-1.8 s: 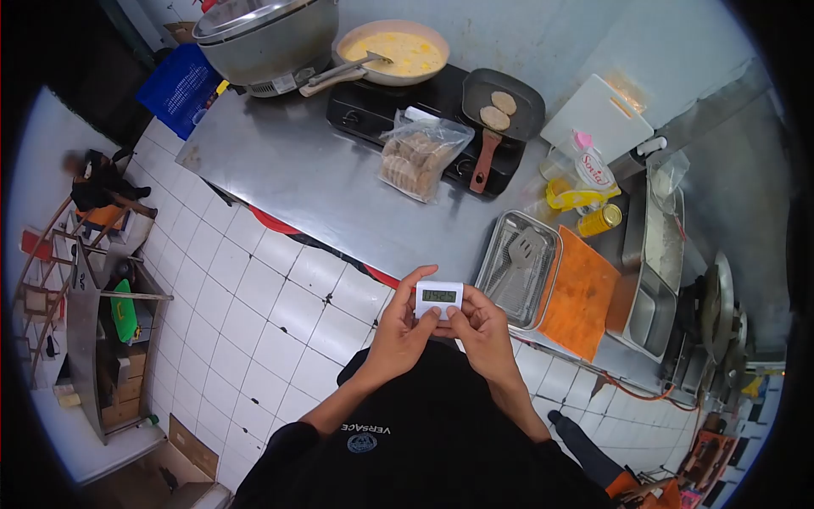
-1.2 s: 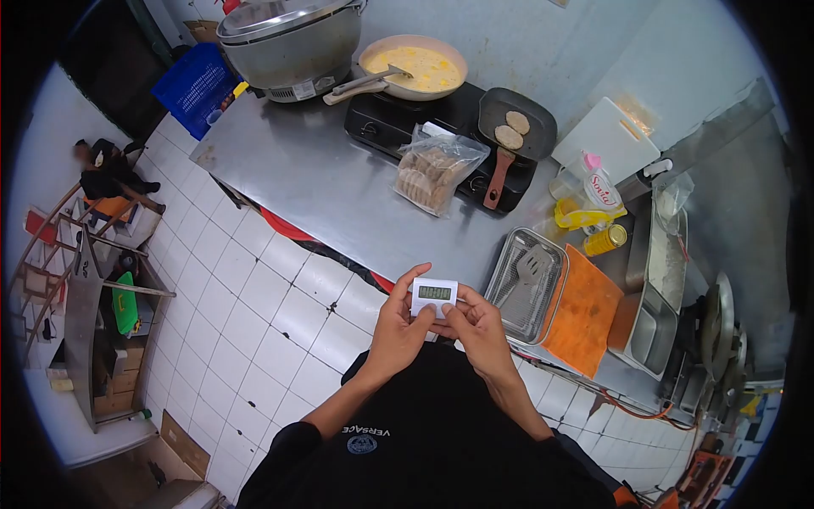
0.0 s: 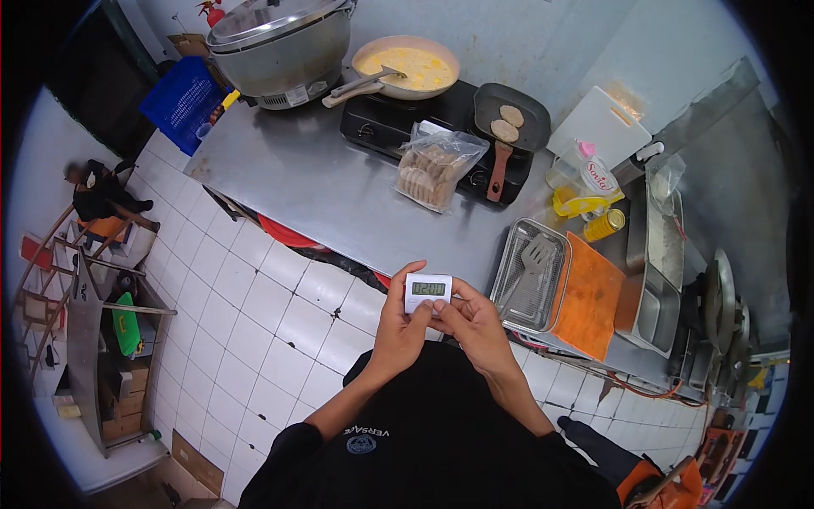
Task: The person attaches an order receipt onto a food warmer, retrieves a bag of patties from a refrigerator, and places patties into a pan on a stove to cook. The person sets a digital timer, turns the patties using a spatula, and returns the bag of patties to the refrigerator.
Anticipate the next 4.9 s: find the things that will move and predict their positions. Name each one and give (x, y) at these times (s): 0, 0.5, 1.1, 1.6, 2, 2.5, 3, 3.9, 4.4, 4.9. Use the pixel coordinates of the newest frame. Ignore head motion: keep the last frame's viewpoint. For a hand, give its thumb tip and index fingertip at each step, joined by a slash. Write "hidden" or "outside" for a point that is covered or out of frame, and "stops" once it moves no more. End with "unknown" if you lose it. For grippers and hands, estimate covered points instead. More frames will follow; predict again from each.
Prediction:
white digital timer: (427, 293) (419, 296) (419, 295) (427, 271) (441, 256) (438, 255) (432, 242) (460, 240) stops
left hand: (427, 302)/(423, 263) (404, 303)/(405, 265) (398, 303)/(394, 260) (412, 280)/(405, 239) (436, 259)/(421, 220) (438, 253)/(414, 221) (433, 229)/(407, 210) (412, 277)/(395, 273) (425, 316)/(423, 316) (440, 328)/(440, 329)
right hand: (439, 302)/(429, 283) (429, 303)/(419, 285) (427, 300)/(417, 282) (442, 272)/(429, 258) (462, 254)/(446, 241) (462, 247)/(445, 236) (453, 236)/(439, 227) (464, 242)/(468, 237) (466, 242)/(473, 225) (455, 247)/(466, 224)

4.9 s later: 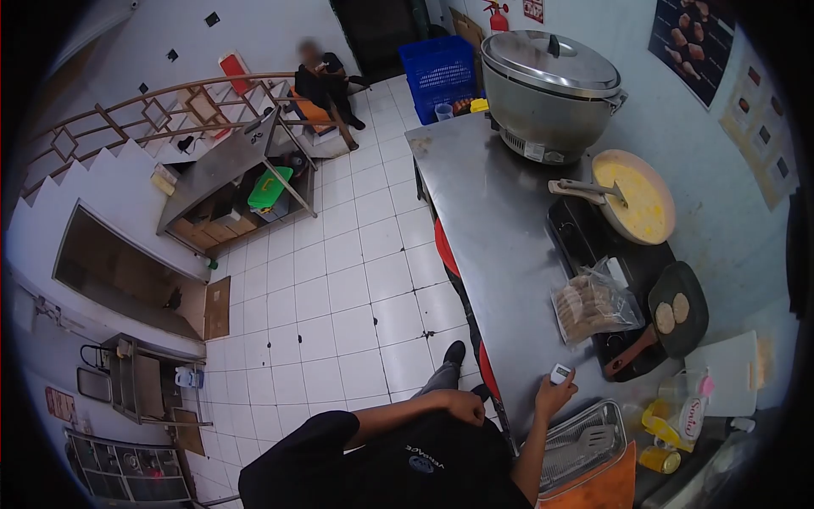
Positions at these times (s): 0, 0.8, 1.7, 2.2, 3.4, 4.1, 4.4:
left hand: (479, 425)/(478, 425) (490, 436)/(492, 433) (454, 409)/(450, 403) (425, 398)/(420, 404) (420, 372)/(419, 382) (420, 372)/(417, 377) (435, 373)/(434, 374)
right hand: (551, 378)/(575, 369) (552, 375)/(577, 376) (493, 447)/(495, 447) (489, 488)/(479, 492) (496, 490)/(481, 490) (585, 466)/(575, 475) (564, 445)/(560, 460)

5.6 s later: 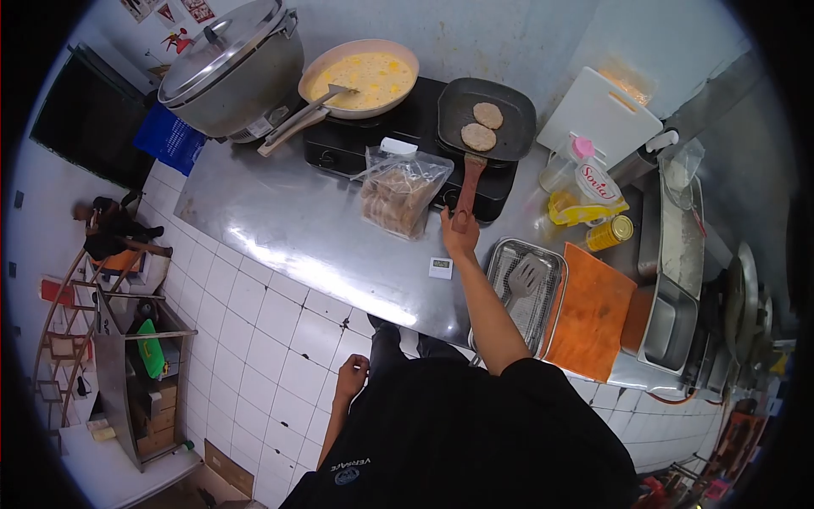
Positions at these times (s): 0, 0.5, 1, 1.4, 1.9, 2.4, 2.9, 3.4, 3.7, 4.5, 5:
metal slotted spatula: (515, 293) (517, 293) (524, 289) (518, 266) (508, 250) (504, 249) (505, 272) (513, 164) (524, 148) (505, 97) (518, 115)
square grill pan with brown handle: (486, 120) (485, 121) (480, 117) (481, 108) (481, 104) (478, 105) (470, 103) (466, 103) (472, 104) (476, 102) (479, 102)
left hand: (366, 361)/(366, 363) (409, 282)/(412, 282) (469, 183)/(482, 190) (466, 187)/(471, 193) (457, 186)/(462, 192) (457, 187)/(461, 195) (462, 182)/(469, 189) (470, 177)/(476, 183) (474, 174)/(482, 184) stops
right hand: (444, 209)/(457, 213) (493, 315)/(512, 315) (511, 317)/(519, 315) (502, 300)/(508, 299) (493, 281)/(500, 280) (489, 282)/(497, 279) (494, 287)/(506, 280) (518, 207)/(528, 185) (537, 167)/(542, 152) (512, 109)/(519, 107) (525, 124)/(531, 123)

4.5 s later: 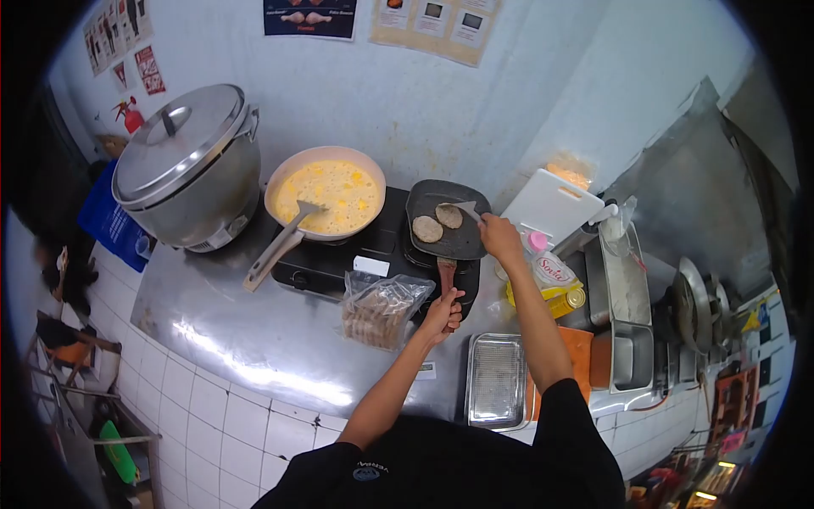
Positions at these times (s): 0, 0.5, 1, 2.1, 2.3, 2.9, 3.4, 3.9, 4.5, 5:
metal slotted spatula: (472, 211) (486, 229) (482, 230) (472, 234) (462, 238) (443, 245) (472, 247) (454, 242) (463, 249) (506, 308)
round patty: (449, 215) (453, 231) (457, 238) (455, 243) stops
left hand: (455, 290)/(464, 294) (455, 288)/(464, 293) (455, 291)/(464, 294) (454, 298)/(464, 303) (453, 299)/(462, 304) (449, 301)/(456, 307) (456, 304)/(459, 311) (454, 322)/(456, 329) (458, 353)/(455, 360) (407, 393)/(397, 393)
right hand: (483, 226)/(486, 221) (497, 241)/(500, 237) (494, 239)/(497, 234) (482, 245)/(486, 241) (484, 249)/(484, 245) (457, 256)/(457, 252) (491, 258)/(487, 251) (473, 254)/(469, 244) (479, 260)/(477, 253) (505, 336)/(514, 324)

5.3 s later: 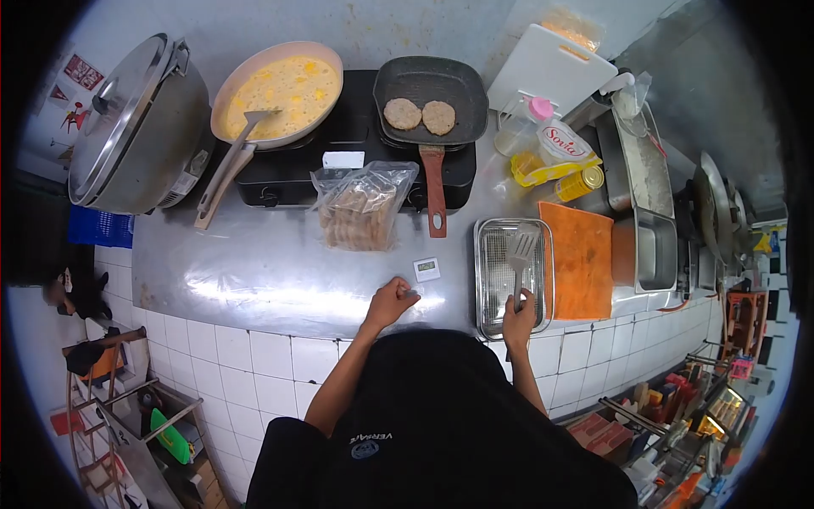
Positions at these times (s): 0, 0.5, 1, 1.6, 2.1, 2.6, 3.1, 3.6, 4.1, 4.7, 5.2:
clear plastic bag of patties: (361, 207) (371, 208) (361, 235) (355, 277) (350, 271) (334, 270) (339, 281) (349, 266) (341, 261) (334, 265) (330, 264)
round patty: hidden hidden hidden hidden hidden hidden hidden hidden (370, 231) (399, 82) (418, 73)
left hand: (418, 297)/(406, 291) (385, 196)/(373, 175) (354, 214)/(347, 217) (351, 262)/(341, 271) (335, 254)/(342, 266) (306, 242)/(305, 249) (315, 248)/(318, 250) (320, 238)/(326, 240) (294, 225)/(299, 229) (287, 228)/(295, 232) (286, 227)/(292, 231)
right hand: (512, 298)/(521, 290) (504, 305)/(522, 288) (527, 310)/(542, 293) (411, 323)/(408, 315) (335, 311)/(343, 295) (362, 299)/(359, 289) (354, 308)/(354, 306) (345, 297)/(347, 290) (378, 227)/(382, 219) (402, 96)/(404, 82) (406, 75)/(427, 66)

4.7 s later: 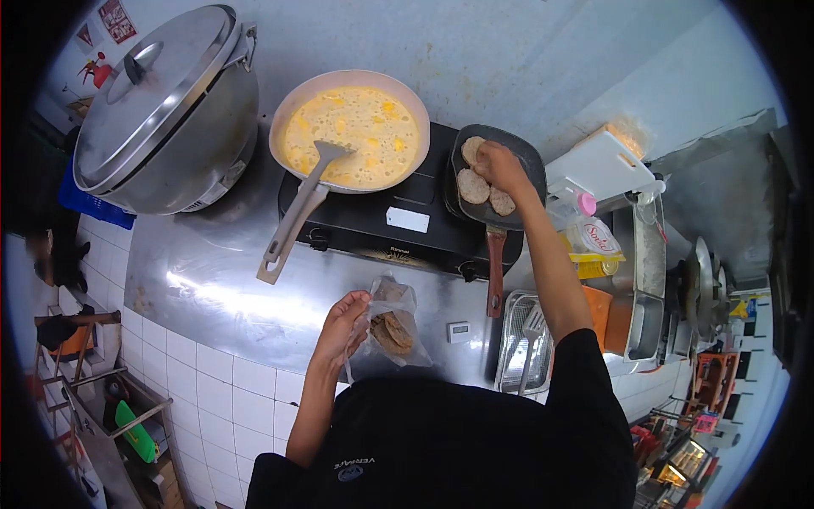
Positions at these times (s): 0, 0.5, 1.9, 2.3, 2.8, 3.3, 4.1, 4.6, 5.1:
clear plastic bag of patties: (392, 328) (389, 325) (387, 327) (383, 335) (395, 328) (397, 343) (436, 384) (427, 386) (386, 480)
round patty: (474, 151) (493, 148) (469, 159) stops
round patty: hidden (497, 150) (505, 163) (503, 171) stops
left hand: (365, 295)/(370, 298) (363, 293)/(367, 297) (360, 293)/(364, 298) (358, 299)/(357, 299) (378, 325)/(363, 304) (398, 388)/(363, 349) (416, 403)/(422, 394) (414, 404)/(416, 396) (360, 485)/(364, 480)
right hand: (478, 170)/(482, 156) (486, 150)/(505, 144) (515, 168)/(509, 160) (517, 259)/(514, 254) (401, 347)/(413, 339) (397, 365)/(396, 366) (472, 397)/(469, 348) (448, 373)/(447, 367) (371, 462)/(375, 460)

